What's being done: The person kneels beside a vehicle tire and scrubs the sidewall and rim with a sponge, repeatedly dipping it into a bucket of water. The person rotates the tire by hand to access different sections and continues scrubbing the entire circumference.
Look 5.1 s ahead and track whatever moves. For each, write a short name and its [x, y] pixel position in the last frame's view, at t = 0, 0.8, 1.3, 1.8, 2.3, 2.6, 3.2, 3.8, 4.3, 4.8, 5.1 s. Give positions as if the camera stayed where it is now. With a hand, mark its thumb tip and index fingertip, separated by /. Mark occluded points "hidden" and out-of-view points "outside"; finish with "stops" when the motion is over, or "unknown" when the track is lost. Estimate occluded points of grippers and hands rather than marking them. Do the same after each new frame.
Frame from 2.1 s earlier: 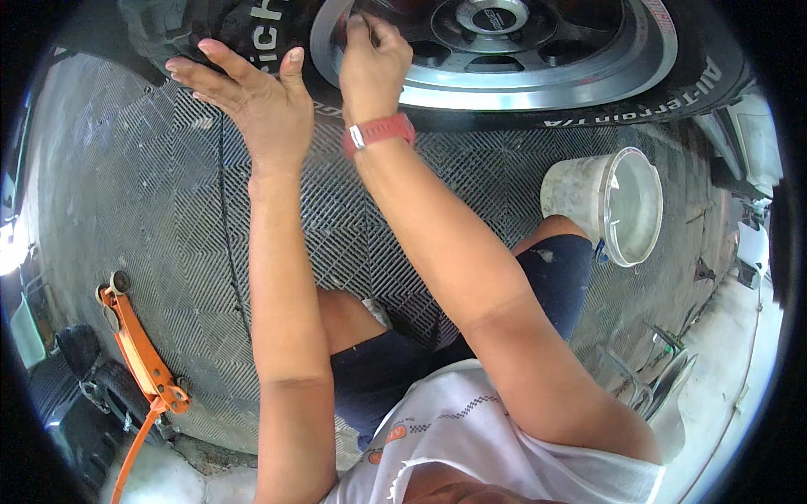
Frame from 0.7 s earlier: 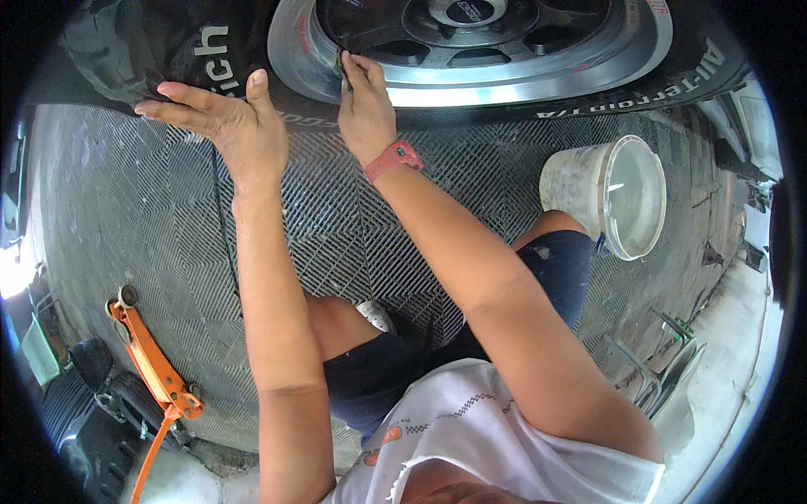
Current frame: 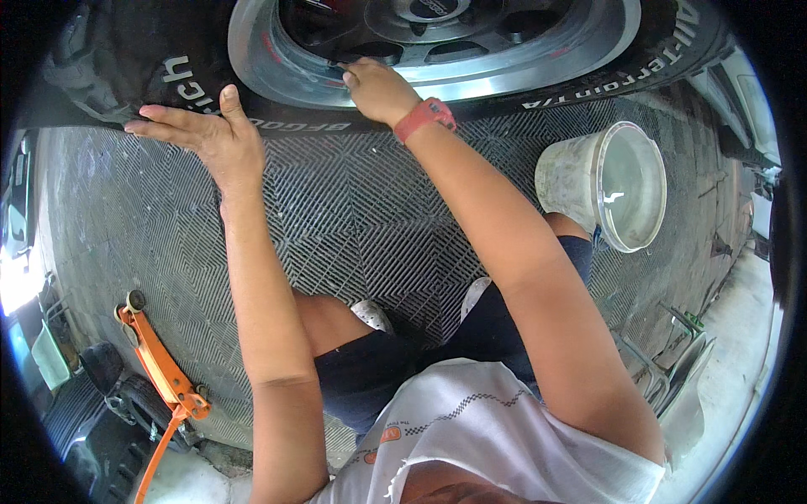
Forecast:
yellow sponge wrapped in dark sandpaper: [345, 68] [444, 73] [370, 55] [630, 188] [633, 179] [494, 66] [314, 71] [475, 71] [393, 95] [406, 85] [377, 80]
left hand: [242, 89]/[148, 113] [248, 87]/[148, 113] [234, 78]/[146, 93] [231, 85]/[144, 103] [235, 75]/[149, 94] [234, 83]/[148, 101] [259, 80]/[152, 103] [254, 84]/[152, 111] [255, 83]/[153, 105] [257, 79]/[153, 104] [247, 83]/[150, 106]
right hand: [345, 80]/[338, 72] [435, 88]/[436, 73] [371, 59]/[366, 55] [636, 185]/[637, 176] [626, 184]/[620, 185] [481, 64]/[473, 54] [315, 70]/[311, 42] [482, 89]/[464, 62] [403, 112]/[393, 85] [400, 88]/[403, 73] [370, 87]/[377, 73]

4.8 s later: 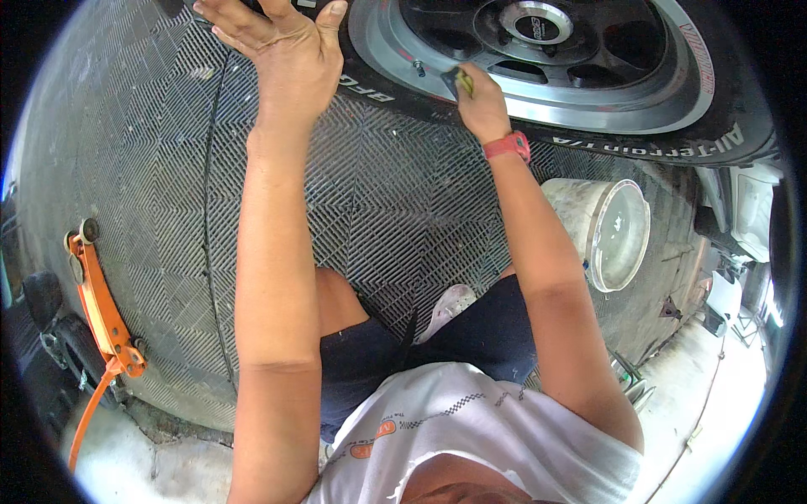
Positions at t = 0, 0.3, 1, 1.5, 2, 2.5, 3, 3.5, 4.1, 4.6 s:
yellow sponge wrapped in dark sandpaper: [458, 82] [432, 66] [433, 60] [444, 56] [458, 72] [439, 74] [453, 62] [425, 62] [400, 71] [392, 72]
left hand: [350, 12]/outside [339, 11]/outside [326, 6]/outside stops
right hand: [452, 82]/[459, 69] [423, 70]/[435, 60] [412, 60]/[432, 54] [416, 62]/[438, 55] [434, 69]/[452, 65] [426, 71]/[435, 67] [437, 63]/[444, 56] [433, 58]/[418, 50] [392, 83]/[408, 52] [380, 91]/[405, 61]

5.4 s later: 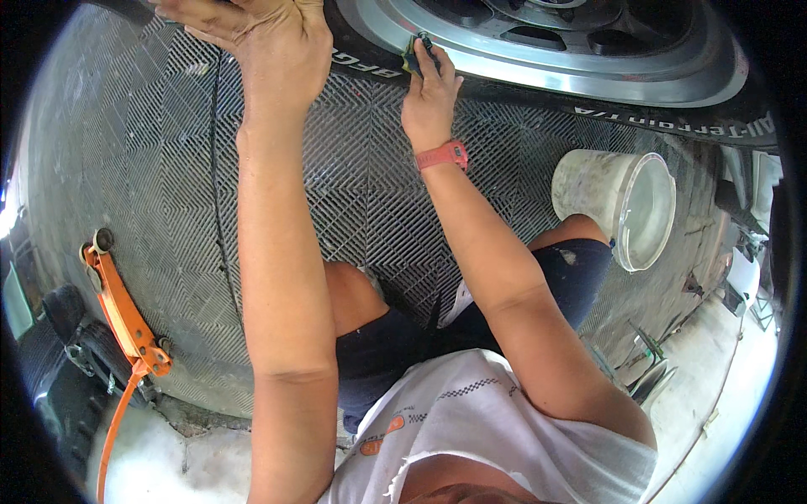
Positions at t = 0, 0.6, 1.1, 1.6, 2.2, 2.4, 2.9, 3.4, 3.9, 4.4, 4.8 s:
yellow sponge wrapped in dark sandpaper: [417, 53] [427, 53] [466, 48] [443, 39] [389, 33] [387, 42] [401, 34] outside [363, 25] [485, 91] [484, 107]
left hand: outside outside outside outside outside outside outside outside outside [485, 61]/[439, 8] [502, 108]/[491, 99]
right hand: [409, 77]/[413, 41] [444, 81]/[429, 45] [453, 46]/[461, 38] [423, 35]/[446, 31] [386, 55]/[395, 23] [390, 56]/[398, 24] [395, 41]/[407, 19] [344, 7]/outside [370, 48]/[382, 15] [491, 85]/[486, 66] [495, 103]/[499, 106]

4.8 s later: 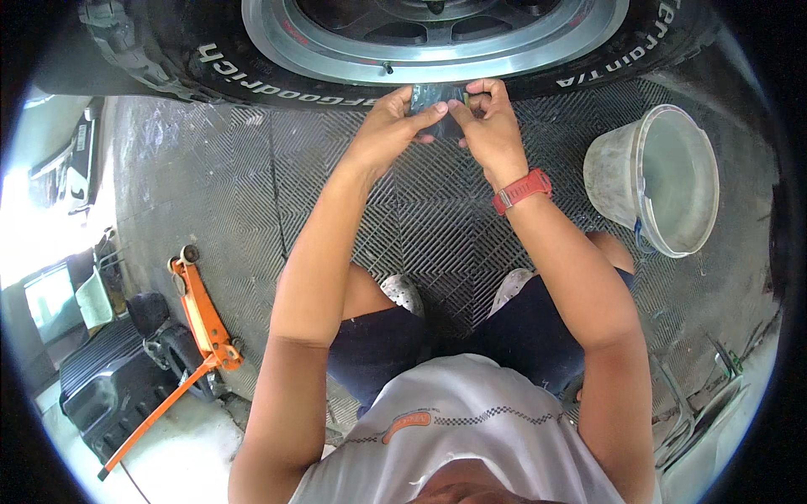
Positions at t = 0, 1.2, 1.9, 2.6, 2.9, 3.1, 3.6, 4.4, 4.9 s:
yellow sponge wrapped in dark sandpaper: [439, 108] [360, 60] [365, 63] [361, 58] [376, 58] [391, 53] [379, 92] [475, 98] [419, 60]
left hand: [444, 103]/[445, 100] [365, 66]/[362, 54] [371, 68]/[368, 56] [367, 62]/[360, 51] [382, 61]/[376, 52] [391, 63]/[390, 50] [395, 90]/[380, 97] [316, 62]/[240, 53] [281, 65]/[194, 83]
right hand: [450, 102]/[459, 104] [613, 117]/[647, 103] [617, 123]/[659, 108] [619, 123]/[655, 104] [617, 120]/[651, 103] [620, 124]/[652, 106] [618, 120]/[646, 105] [468, 98]/[465, 88] [405, 62]/[419, 55]

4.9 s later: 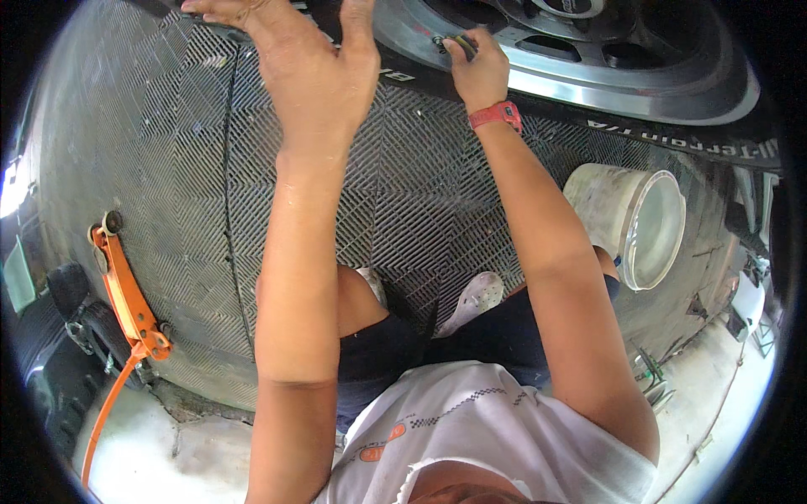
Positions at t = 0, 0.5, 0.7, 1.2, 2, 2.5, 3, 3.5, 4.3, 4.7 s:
yellow sponge wrapped in dark sandpaper: [463, 45] [471, 55] [469, 48] [423, 56] [443, 64] [467, 77] [471, 68] [437, 60] [458, 57] [467, 50]
left hand: outside outside outside outside [408, 4]/outside [399, 8]/outside [402, 10]/outside [414, 9]/outside [419, 12]/outside [408, 12]/outside
right hand: [446, 41]/[464, 39] [457, 53]/[475, 49] [453, 48]/[468, 46] [419, 71]/[427, 42] [440, 78]/[451, 50] [472, 84]/[466, 75] [463, 69]/[479, 67] [438, 66]/[437, 57] [459, 66]/[456, 60] [461, 42]/[466, 44]

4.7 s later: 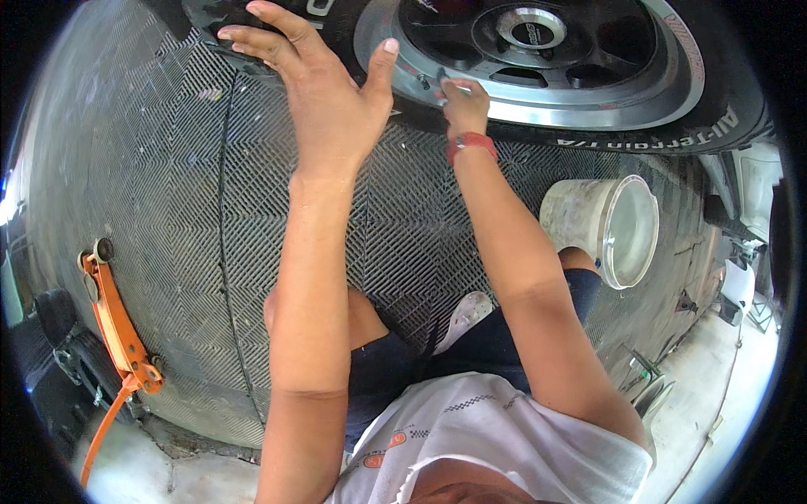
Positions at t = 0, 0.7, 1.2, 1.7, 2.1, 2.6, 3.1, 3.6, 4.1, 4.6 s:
yellow sponge wrapped in dark sandpaper: [446, 86] [638, 216] [594, 242] [624, 128] [536, 158] [524, 159] [527, 162] [454, 109] [639, 103] outside
left hand: [403, 55]/[250, 14] [388, 53]/[248, 21] [462, 101]/[474, 49] [545, 117]/[528, 90] [527, 151]/[526, 149] [521, 163]/[518, 155] [528, 168]/[520, 145] [453, 121]/[457, 97] [651, 71]/[653, 65] [293, 7]/outside
right hand: [441, 79]/[445, 80] [636, 213]/[635, 213] [595, 232]/[592, 236] [621, 134]/[623, 115] [548, 155]/[538, 146] [535, 159]/[539, 148] [545, 166]/[551, 158] [579, 175]/[593, 165] [565, 179]/[576, 170] [564, 177]/[575, 170]

